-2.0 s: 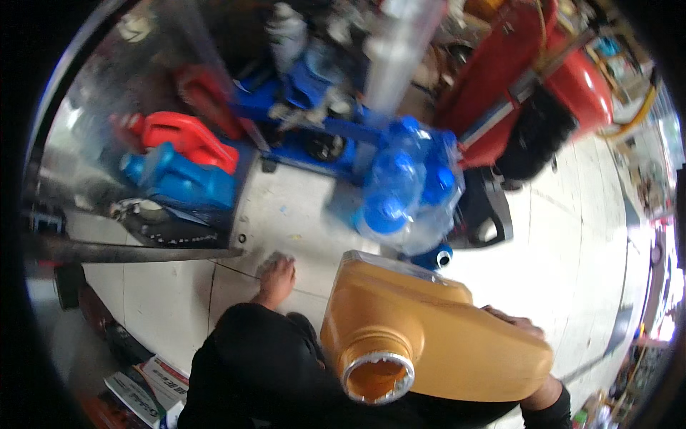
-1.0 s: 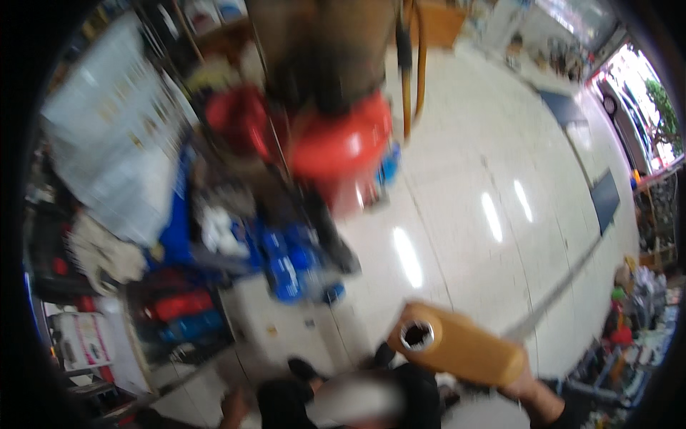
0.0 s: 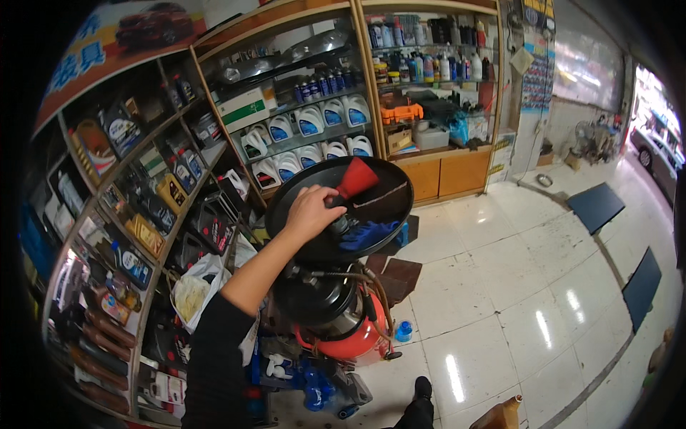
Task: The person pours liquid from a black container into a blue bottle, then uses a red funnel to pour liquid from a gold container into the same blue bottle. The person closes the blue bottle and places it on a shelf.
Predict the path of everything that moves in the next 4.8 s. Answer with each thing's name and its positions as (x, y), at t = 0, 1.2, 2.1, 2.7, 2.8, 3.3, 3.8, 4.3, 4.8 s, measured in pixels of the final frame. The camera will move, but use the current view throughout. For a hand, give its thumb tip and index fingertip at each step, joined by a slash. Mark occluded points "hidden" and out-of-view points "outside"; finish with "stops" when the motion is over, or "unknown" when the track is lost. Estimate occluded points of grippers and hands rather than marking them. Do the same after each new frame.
gold oil jug: (499, 416) (470, 392) outside outside outside outside outside stops
red funnel: (355, 180) (194, 394) (325, 411) (343, 416) (342, 418) (347, 421) stops
left hand: (342, 213)/(332, 196) (215, 408)/(181, 391) (333, 417)/(331, 409) (342, 419)/(340, 410) (341, 419)/(337, 410) (348, 422)/(345, 412) stops
right hand: (485, 373)/(488, 369) (480, 402)/(479, 400) outside outside outside outside outside stops

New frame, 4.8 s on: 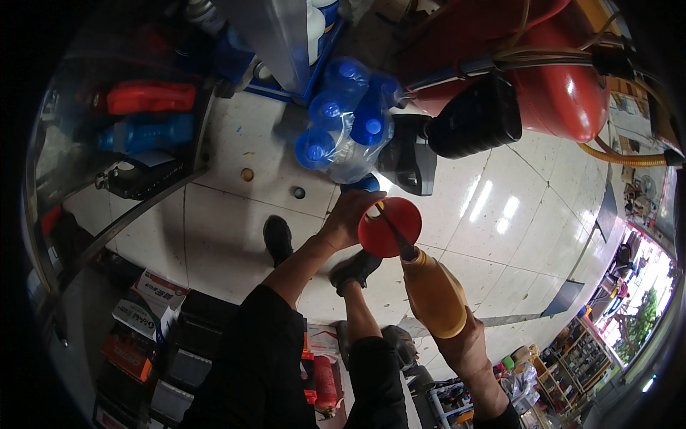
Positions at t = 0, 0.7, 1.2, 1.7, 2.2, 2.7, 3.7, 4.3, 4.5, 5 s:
gold oil jug: (434, 294) (438, 296) (445, 302) (438, 300) (435, 294) (437, 298) (419, 290) (440, 298) (448, 299) (454, 301)
red funnel: (388, 226) (395, 226) (410, 223) (404, 226) (395, 227) (383, 227) (318, 197) (327, 212) (335, 218) (340, 224)
left hand: (379, 231)/(383, 196) (386, 230)/(392, 197) (395, 233)/(394, 194) (393, 231)/(394, 198) (387, 229)/(389, 201) (378, 227)/(373, 195) (325, 217)/(328, 193) (336, 217)/(339, 193) stops
right hand: (429, 328)/(446, 313) (435, 323)/(448, 310) (445, 315)/(455, 300) (433, 319)/(445, 303) (430, 322)/(449, 314) (426, 324)/(443, 316) (397, 329)/(410, 310) (415, 328)/(425, 319) (423, 325)/(430, 319) (422, 323)/(430, 321)

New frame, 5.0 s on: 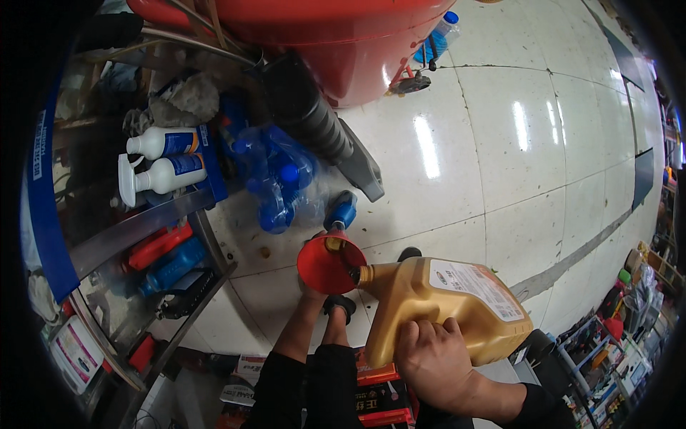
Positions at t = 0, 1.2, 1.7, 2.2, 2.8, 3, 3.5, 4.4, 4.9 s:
gold oil jug: (445, 306) (445, 307) (451, 309) (451, 308) (429, 295) (427, 300) (448, 307) stops
red funnel: (331, 264) (321, 261) (324, 261) (324, 260) (313, 258) (313, 257) (315, 257) stops
left hand: (324, 262)/(322, 237) (335, 262)/(318, 235) (315, 258)/(321, 234) (314, 256)/(322, 233) (309, 261)/(313, 239) (310, 260)/(313, 238) unknown
right hand: (407, 345)/(413, 342) (412, 346)/(419, 339) (396, 344)/(408, 346) (405, 344)/(413, 340) (420, 345)/(426, 319) (416, 352)/(425, 326) (406, 342)/(413, 341) stops

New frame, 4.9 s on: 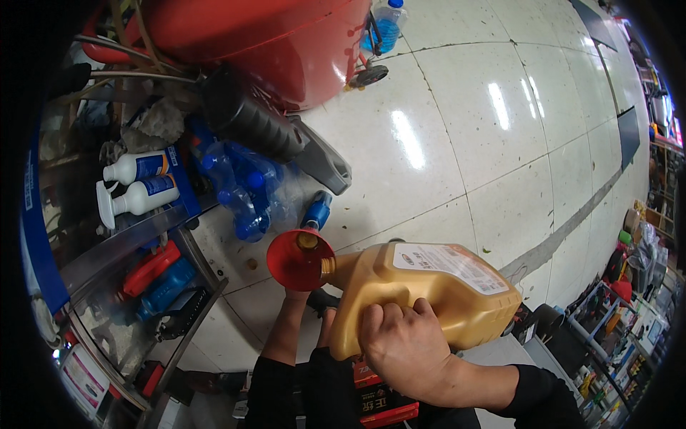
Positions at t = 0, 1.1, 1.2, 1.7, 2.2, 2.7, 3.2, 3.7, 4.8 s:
gold oil jug: (422, 293) (406, 280) (406, 278) (408, 267) (397, 248) (390, 245) (382, 237) (377, 234) (391, 248)
red funnel: (300, 258) (297, 258) (297, 258) (292, 260) (291, 273) (271, 268) (271, 264) (255, 258) (339, 303)
left hand: (312, 264)/(298, 239) (315, 263)/(296, 240) (315, 263)/(295, 241) (313, 264)/(291, 242) (309, 271)/(286, 250) (300, 270)/(276, 254) (297, 266)/(281, 253) (264, 258)/(254, 253) (351, 304)/(328, 274)
right hand: (376, 335)/(384, 328) (400, 334)/(405, 307) (406, 330)/(413, 304) (420, 310)/(424, 290) (409, 281)/(412, 264) (400, 274)/(405, 262) (390, 267)/(392, 253) (381, 261)/(383, 249) (401, 277)/(400, 261)

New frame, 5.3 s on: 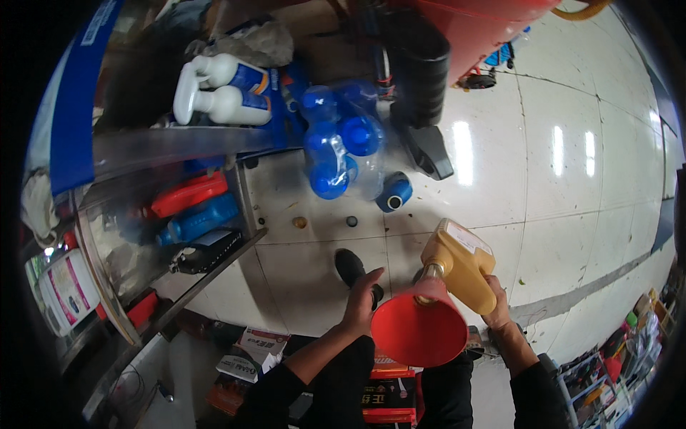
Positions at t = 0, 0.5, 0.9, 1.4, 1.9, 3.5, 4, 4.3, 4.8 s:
gold oil jug: (461, 265) (344, 272) (256, 205) (255, 191) (261, 193) stops
red funnel: (420, 322) (256, 329) (177, 228) (177, 209) stops
blue oil bottle: (394, 193) (394, 193) (394, 193) (394, 193) (394, 193) (386, 193) stops
small blue-grey bottle cap: (352, 221) (352, 221) (352, 221) (352, 221) (352, 221) (380, 198) (377, 200) hidden hidden
left hand: (389, 304)/(377, 273) (323, 307)/(312, 299) (307, 265)/(296, 257) (313, 232)/(301, 216) (322, 231)/(312, 221) (385, 204)/(370, 192) (371, 210)/(375, 188) (382, 215)/(384, 200) (373, 210)/(371, 200)
right hand: (469, 295)/(473, 281) (366, 301)/(363, 282) (275, 222)/(272, 209) (271, 205)/(267, 192) (375, 245)/(375, 230) (389, 195)/(385, 175) (385, 193)/(381, 178) stops

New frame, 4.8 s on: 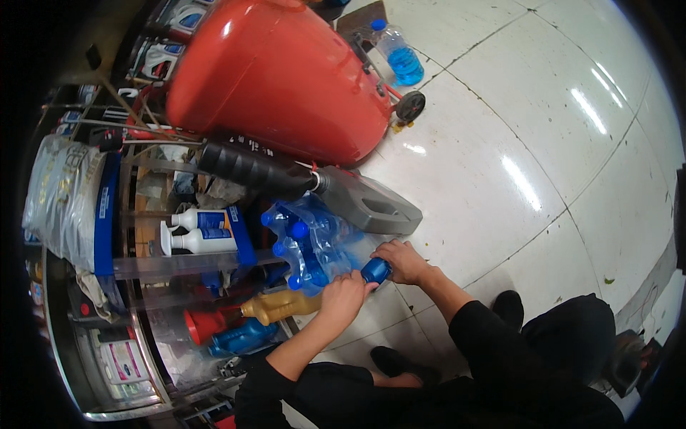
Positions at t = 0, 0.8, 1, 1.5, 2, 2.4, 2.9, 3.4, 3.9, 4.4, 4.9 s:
blue oil bottle: (375, 271) (375, 274) (378, 274) (378, 277) (375, 280) (381, 275) (379, 278) (368, 294) (364, 272) (416, 229) (430, 239)
small blue-grey bottle cap: hidden (364, 282) (365, 282) (366, 283) (368, 283) (382, 272) (387, 273) (359, 245) (343, 200) (398, 130) (415, 157)
left hand: (365, 292)/(359, 283) (366, 293)/(360, 283) (375, 295)/(366, 282) (374, 296)/(365, 284) (361, 322)/(348, 299) (332, 322)/(320, 303) (252, 330)/(245, 325) (243, 317)/(235, 321) (238, 307)/(230, 306) (229, 308)/(222, 309) (223, 309)/(215, 312)
right hand: (387, 273)/(374, 260) (390, 274)/(375, 261) (391, 274)/(376, 261) (391, 281)/(380, 264) (393, 281)/(380, 265) (403, 275)/(388, 257) (408, 276)/(385, 251) (397, 286)/(387, 235) (375, 266)/(390, 179) (437, 196)/(442, 151) (454, 226)/(454, 142)

